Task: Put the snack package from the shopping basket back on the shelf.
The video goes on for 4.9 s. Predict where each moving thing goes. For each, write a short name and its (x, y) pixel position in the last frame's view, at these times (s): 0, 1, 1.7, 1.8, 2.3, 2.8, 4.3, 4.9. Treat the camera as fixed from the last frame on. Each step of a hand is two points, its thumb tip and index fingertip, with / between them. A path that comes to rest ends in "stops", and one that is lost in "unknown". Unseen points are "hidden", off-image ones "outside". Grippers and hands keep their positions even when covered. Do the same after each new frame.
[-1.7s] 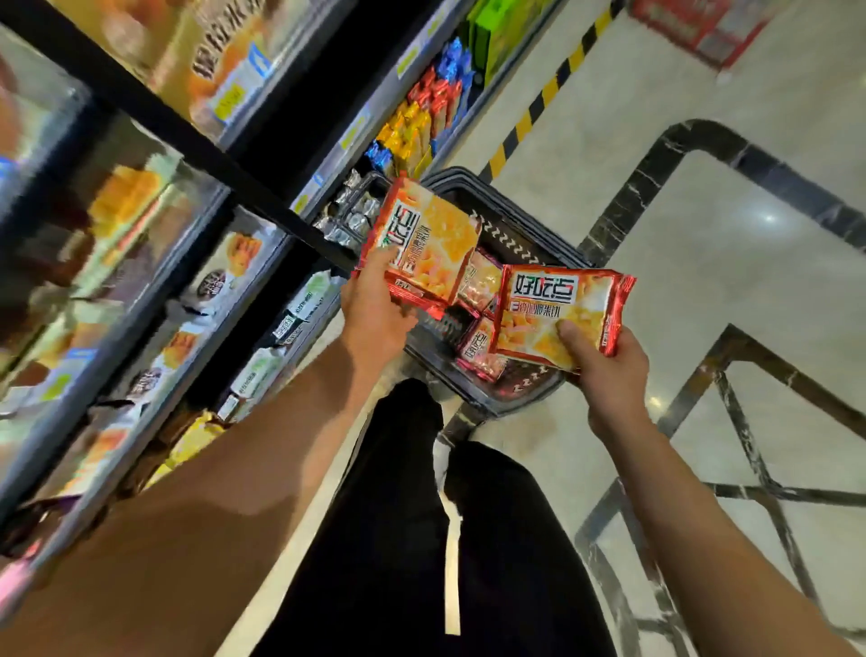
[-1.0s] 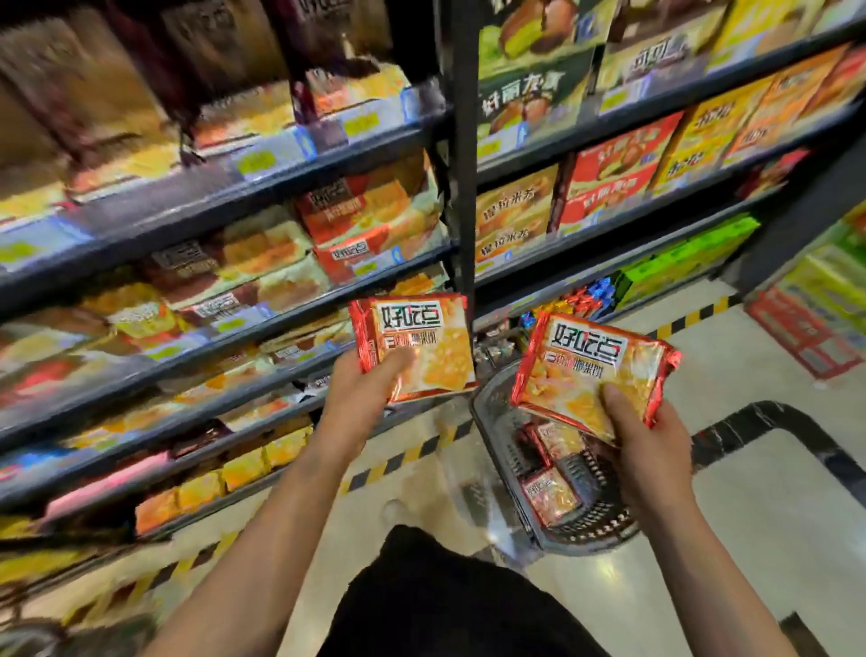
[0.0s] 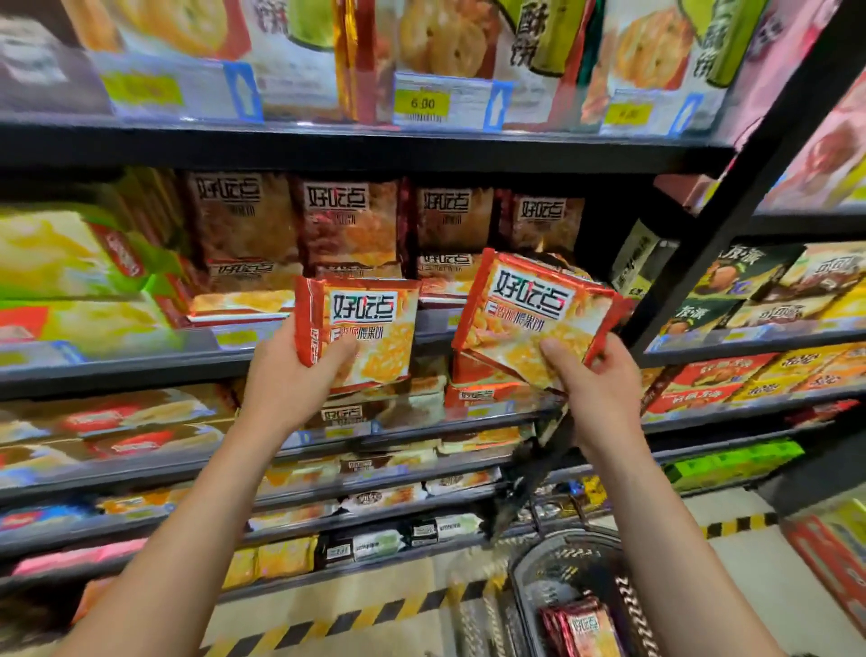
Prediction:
orange-red cracker packet: (359, 332) (416, 316) (416, 323) (416, 325) (412, 301) (462, 231) (463, 219) (463, 219)
orange-red cracker packet: (537, 320) (560, 225) (550, 221) stops
left hand: (352, 335)/(343, 333) (410, 323)/(403, 308) (413, 323)/(404, 309) (413, 323)/(401, 307) (413, 302)/(403, 291) (466, 243)/(451, 251) (530, 280)/(488, 262) (466, 295)/(427, 278)
right hand: (546, 344)/(559, 331) (584, 259)/(600, 239) (515, 271)/(533, 256) (513, 269)/(531, 251) (510, 275)/(525, 271) (538, 294)/(541, 279) (533, 325)/(536, 287) (535, 319)/(536, 286)

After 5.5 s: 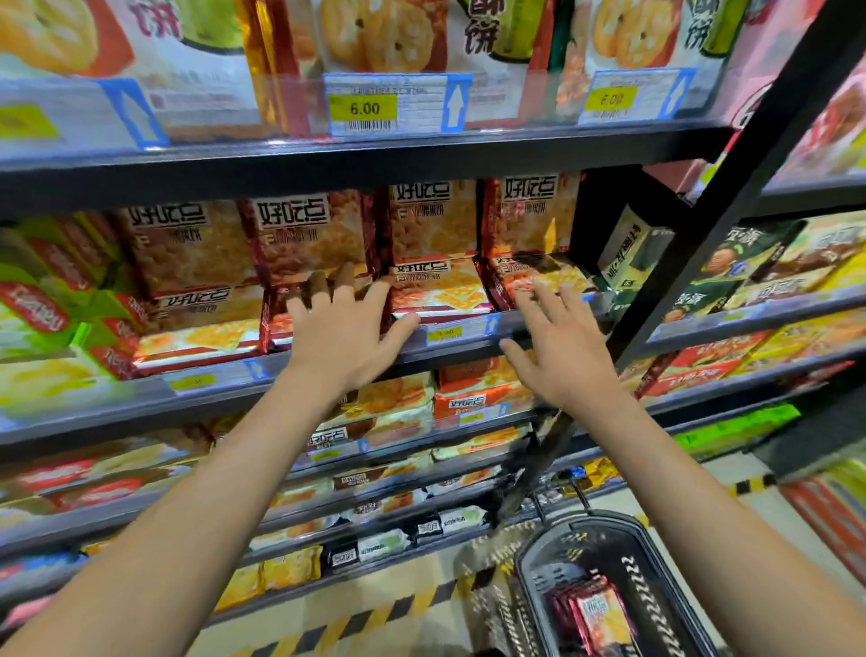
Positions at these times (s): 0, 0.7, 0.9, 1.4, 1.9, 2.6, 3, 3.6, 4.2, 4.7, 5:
dark pink cracker packet: (595, 616) (595, 616) (595, 616) (595, 616) (595, 616) (595, 616) (601, 616) (636, 610) (711, 605) (598, 580) (227, 288)
dark pink cracker packet: hidden outside outside outside outside outside outside outside outside outside (338, 271)
left hand: (414, 314)/(381, 283) (449, 348)/(414, 306) (551, 444)/(521, 394) outside/(687, 590) outside/(638, 624) (590, 628)/(578, 597) (594, 627)/(571, 599) (622, 607)/(594, 595) (670, 599)/(649, 590) (549, 565)/(543, 568) (425, 503)/(406, 500)
right hand: (504, 337)/(523, 292) (542, 389)/(560, 350) (605, 453)/(621, 414) outside outside outside outside outside outside outside (645, 548)/(638, 536)

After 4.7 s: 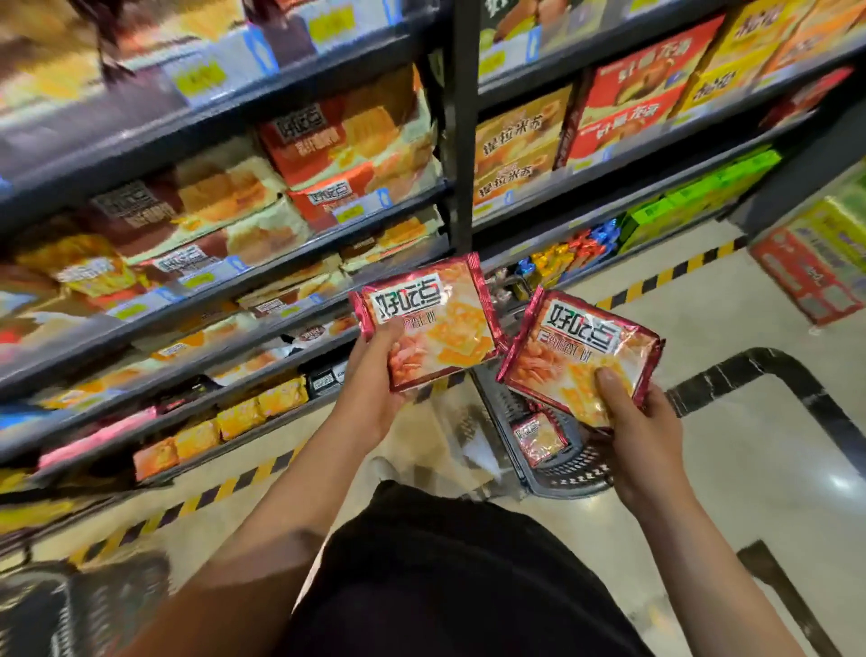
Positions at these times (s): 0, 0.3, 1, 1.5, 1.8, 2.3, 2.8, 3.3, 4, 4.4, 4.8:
dark pink cracker packet: (428, 322) outside outside outside outside outside outside stops
dark pink cracker packet: (582, 356) outside (90, 117) (55, 49) (55, 29) (41, 37) (67, 59) outside outside outside outside
left hand: (403, 325)/(406, 331) (199, 271)/(233, 287) outside outside outside outside outside outside outside outside outside
right hand: (602, 371)/(605, 367) (470, 283)/(476, 278) (133, 124)/(156, 116) (89, 62)/(115, 52) (85, 35)/(98, 19) (51, 32)/(84, 38) (86, 63)/(98, 56) outside outside outside/(3, 21) outside/(31, 78)

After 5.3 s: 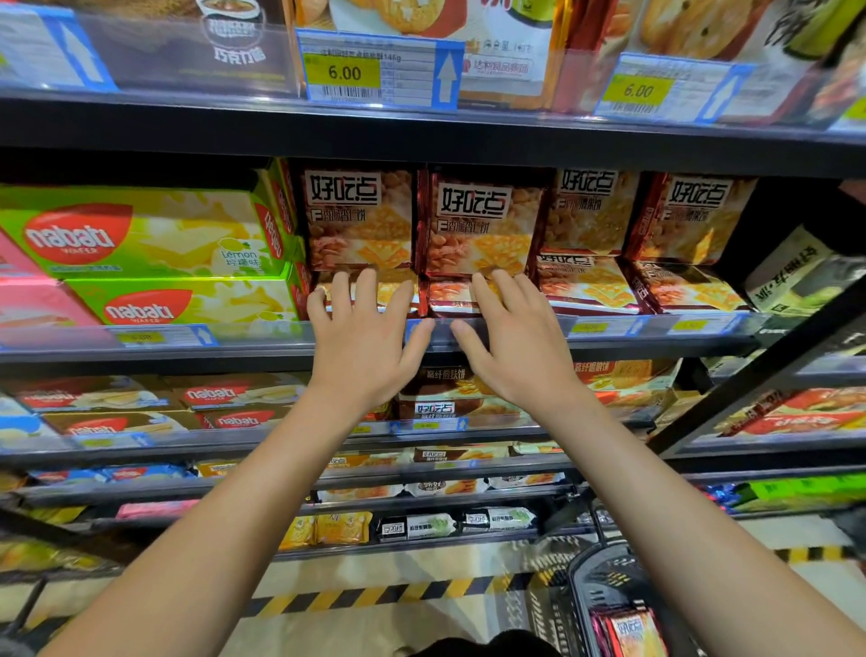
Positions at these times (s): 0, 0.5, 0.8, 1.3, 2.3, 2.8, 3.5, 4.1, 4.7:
orange-red cracker packet: (632, 634) (632, 634) (632, 634) (632, 634) (632, 634) (636, 641) (656, 628) (750, 636) (740, 625)
left hand: (421, 317)/(397, 289) (556, 382)/(528, 337) (682, 498)/(649, 446) outside/(754, 629) outside/(622, 638) (636, 653)/(607, 606) (654, 627)/(645, 616) (747, 626)/(728, 612) (735, 620)/(708, 586)
right hand: (459, 318)/(480, 281) (576, 390)/(589, 339) (715, 518)/(726, 477) outside outside outside outside outside outside

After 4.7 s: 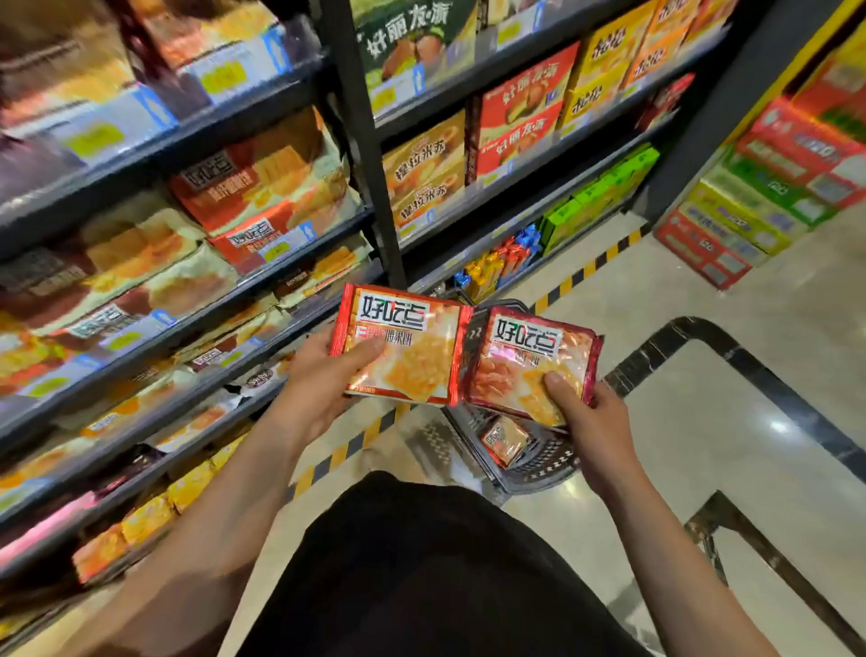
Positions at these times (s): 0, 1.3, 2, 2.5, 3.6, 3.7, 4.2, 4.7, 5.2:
orange-red cracker packet: (401, 344) outside outside outside outside outside (26, 6) (37, 11) outside
dark pink cracker packet: (533, 367) outside outside outside outside stops
left hand: (386, 344)/(378, 328) outside outside outside outside outside outside (28, 63)/outside (136, 90)/(111, 70)
right hand: (546, 377)/(545, 373) outside outside (156, 52)/(176, 22) (173, 48)/(192, 23) (174, 49)/(188, 19) (183, 59)/(192, 33) (186, 63)/(197, 41) (178, 58)/(198, 45)

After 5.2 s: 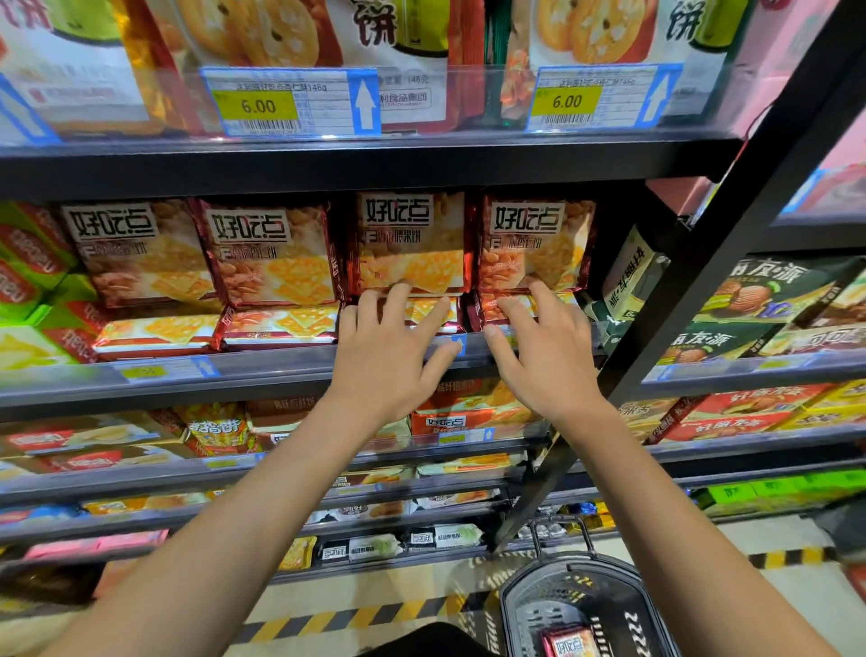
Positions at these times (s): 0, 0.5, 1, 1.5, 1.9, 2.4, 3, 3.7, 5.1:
left hand: (452, 339)/(435, 304) (441, 320)/(416, 291) (334, 314)/(305, 295) (255, 312)/(225, 311) (278, 292)/(252, 322) (304, 290)/(277, 294) (451, 450)/(449, 394) outside outside/(541, 621)
right hand: (492, 323)/(502, 304) (491, 326)/(506, 295) (463, 315)/(483, 288) (469, 327)/(491, 302) (459, 329)/(488, 299) (452, 351)/(485, 315) (568, 531)/(598, 485) outside outside

